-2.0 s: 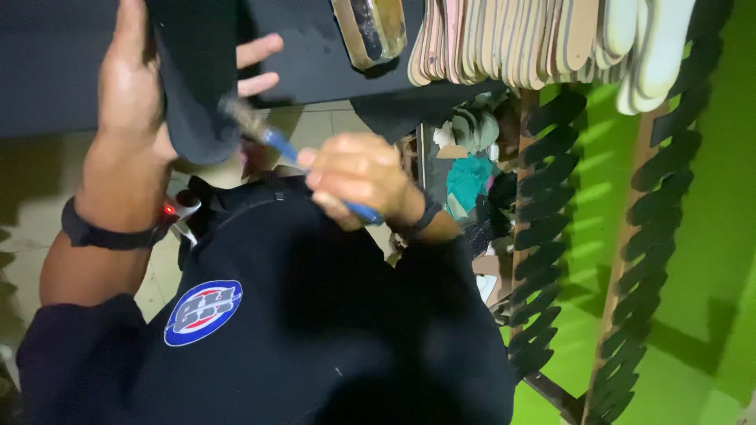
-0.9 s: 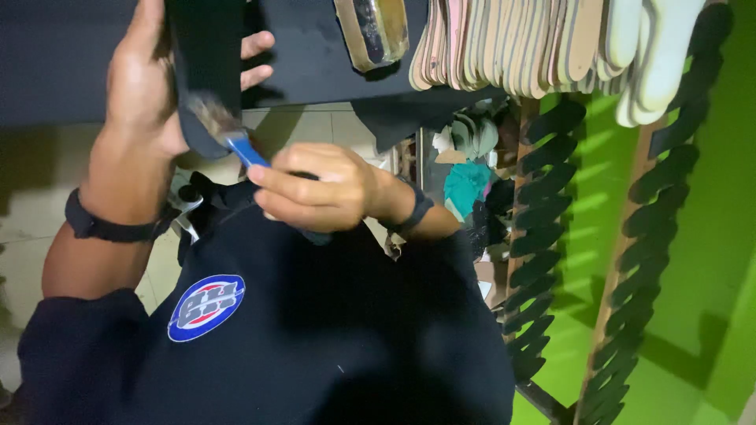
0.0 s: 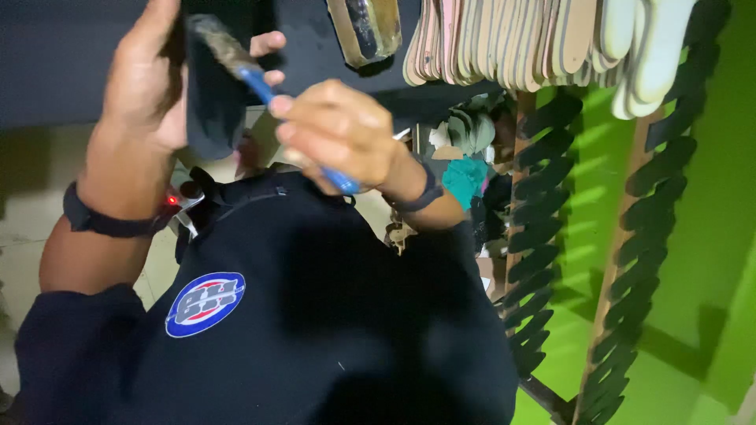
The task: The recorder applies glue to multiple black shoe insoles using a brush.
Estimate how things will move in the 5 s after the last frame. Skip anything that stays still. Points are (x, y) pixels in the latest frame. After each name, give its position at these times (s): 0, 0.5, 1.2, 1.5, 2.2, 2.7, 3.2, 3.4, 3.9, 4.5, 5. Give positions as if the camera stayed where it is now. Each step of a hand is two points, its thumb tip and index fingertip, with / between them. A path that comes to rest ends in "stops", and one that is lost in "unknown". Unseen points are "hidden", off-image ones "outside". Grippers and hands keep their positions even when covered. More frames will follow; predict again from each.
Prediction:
black insole: (217, 61) (199, 60) (187, 51) (183, 51) (168, 52) (146, 50) (86, 22) (45, 14) outside (91, 7) (94, 36)
blue-handled glue brush: (272, 102) (288, 130) (259, 172) (287, 144) (285, 145) (286, 153) (211, 157) (161, 149) (378, 18) (393, 70) (174, 200)
left hand: outside/(229, 3) outside outside outside outside outside outside outside outside outside outside
right hand: (287, 135)/(291, 116) (303, 167)/(307, 152) (270, 203)/(274, 195) (302, 172)/(310, 158) (296, 172)/(299, 164) (302, 189)/(302, 178) (228, 195)/(223, 178) (193, 183)/(188, 168) (395, 14)/(398, 10) (428, 91)/(433, 76) (194, 233)/(190, 224)

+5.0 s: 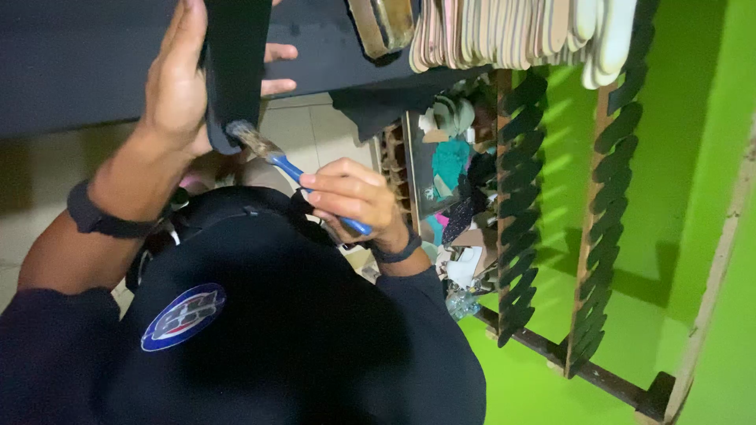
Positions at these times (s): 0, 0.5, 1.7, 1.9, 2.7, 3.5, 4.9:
black insole: (236, 57) (253, 59) (342, 102) (374, 102) (367, 91) (271, 84) (215, 86)
blue-handled glue brush: (298, 177) (315, 187) (411, 168) (426, 178) (425, 159) (332, 159) (247, 169)
left hand: (188, 9)/outside (205, 15)/(261, 13) (311, 55)/(365, 49) (359, 69)/(384, 53) (347, 62)/(375, 45) (235, 46)/(287, 58) (154, 67)/(226, 86)
right hand: (310, 202)/(313, 193) (322, 213)/(328, 203) (405, 193)/(419, 187) (429, 200)/(437, 193) (428, 180)/(431, 170) (331, 187)/(336, 178) (254, 205)/(251, 192)

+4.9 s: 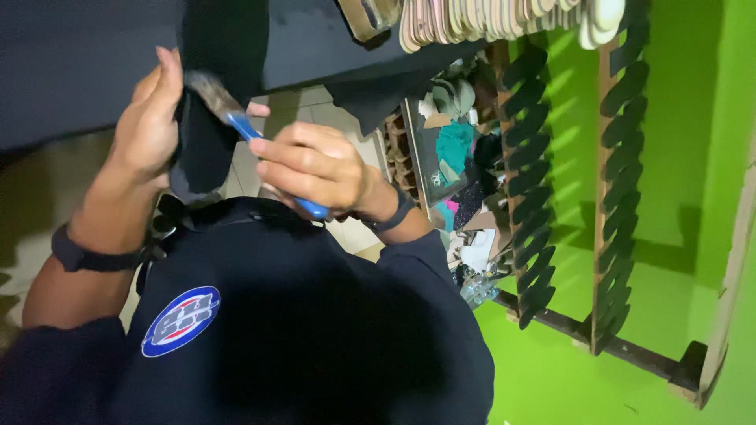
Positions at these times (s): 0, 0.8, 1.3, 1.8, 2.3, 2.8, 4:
black insole: (220, 68) (210, 71) (214, 66) (288, 60) (479, 126) (609, 240) (725, 366)
blue-handled glue brush: (256, 142) (250, 104) (414, 13) (389, 28) hidden hidden hidden
left hand: (161, 52)/(231, 70) (164, 49)/(210, 71) (166, 41)/(230, 51) (251, 29)/(301, 39) (485, 101)/(491, 103) (619, 218)/(609, 231) (727, 360)/(725, 362)
right hand: (267, 179)/(263, 163) (254, 141)/(253, 135) (428, 31)/(433, 19) (378, 49)/(391, 20) (462, 183)/(476, 162) (519, 269)/(578, 268) (655, 384)/(670, 392)

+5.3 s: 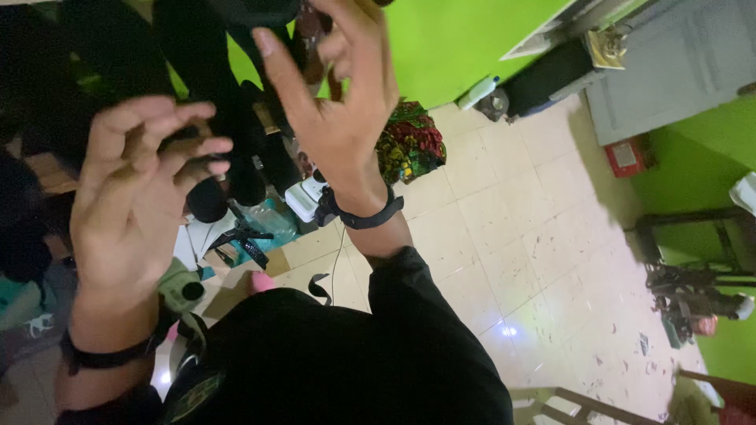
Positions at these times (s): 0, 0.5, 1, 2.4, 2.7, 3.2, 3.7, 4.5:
black insole: (254, 9) (166, 7) (53, 3) hidden hidden hidden hidden hidden
left hand: (140, 157)/(160, 110) (3, 379)/(17, 357) outside outside outside unknown
right hand: (270, 36)/outside (342, 214)/(349, 209) outside/(65, 423) outside unknown

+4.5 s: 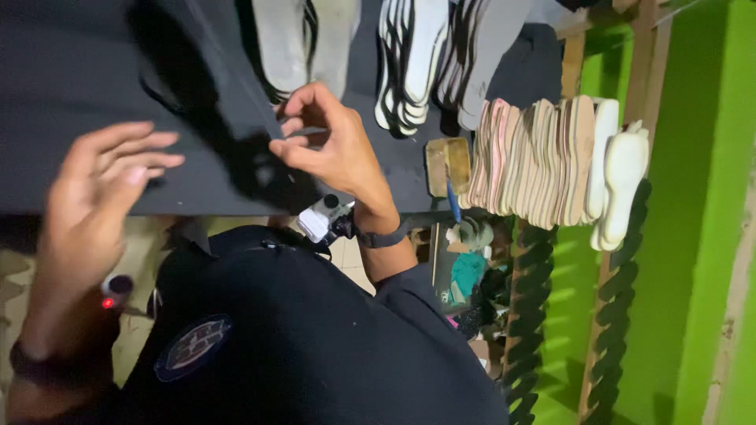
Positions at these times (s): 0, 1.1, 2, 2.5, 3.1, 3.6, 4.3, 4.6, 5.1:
blue-handled glue brush: (451, 192) (459, 179) (514, 172) (480, 189) (507, 181) (476, 185) (516, 180) (478, 180) (520, 188)
black insole: (234, 68) (450, 156) (444, 162) (438, 154) (443, 161) (423, 157) (449, 172) (430, 164) (438, 170)
left hand: (135, 163)/(138, 129) (453, 163)/(463, 132) (445, 141)/(456, 158) (437, 131)/(451, 150) (447, 138)/(455, 143) (418, 130)/(435, 143) (459, 148)/(464, 156) (430, 138)/(444, 152) (442, 145)/(452, 155)
right hand: (276, 139)/(296, 108) (456, 200)/(458, 185) (508, 188)/(531, 184) (477, 208)/(493, 205) (504, 202)/(526, 197) (472, 203)/(488, 199) (514, 195)/(534, 190) (470, 198)/(493, 194) (522, 224)/(533, 211)

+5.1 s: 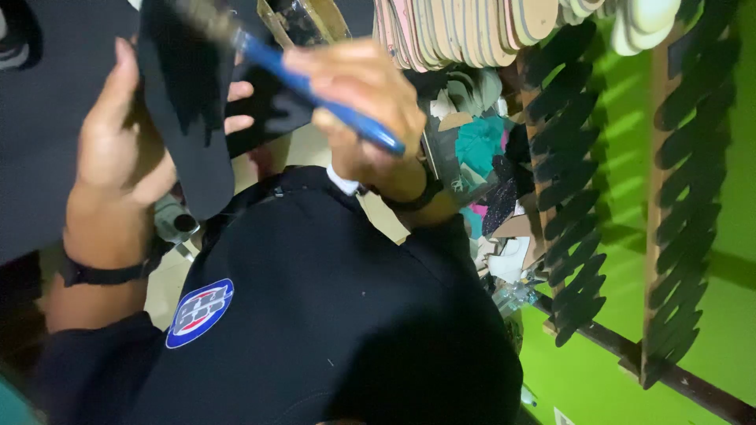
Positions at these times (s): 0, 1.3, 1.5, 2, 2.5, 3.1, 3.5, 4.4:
blue-handled glue brush: (281, 68) (225, 153) (258, 92) (248, 140) (246, 157) (259, 169) (253, 191) (245, 178)
black insole: (187, 89) (170, 85) (186, 88) (186, 88) (185, 91) (181, 90) (171, 91) (167, 131)
left hand: (111, 47)/(202, 45) (92, 35)/(173, 27) (115, 39)/(190, 39) (115, 42)/(193, 31) (110, 46)/(188, 32) (67, 29)/(191, 41) (53, 50)/(181, 49) (44, 95)/(199, 47)
right hand: (314, 148)/(312, 115) (241, 181)/(242, 166) (285, 146)/(283, 120) (270, 194)/(267, 171) (258, 192)/(257, 174) (275, 208)/(272, 187) (262, 216)/(265, 208) (265, 210)/(264, 203)

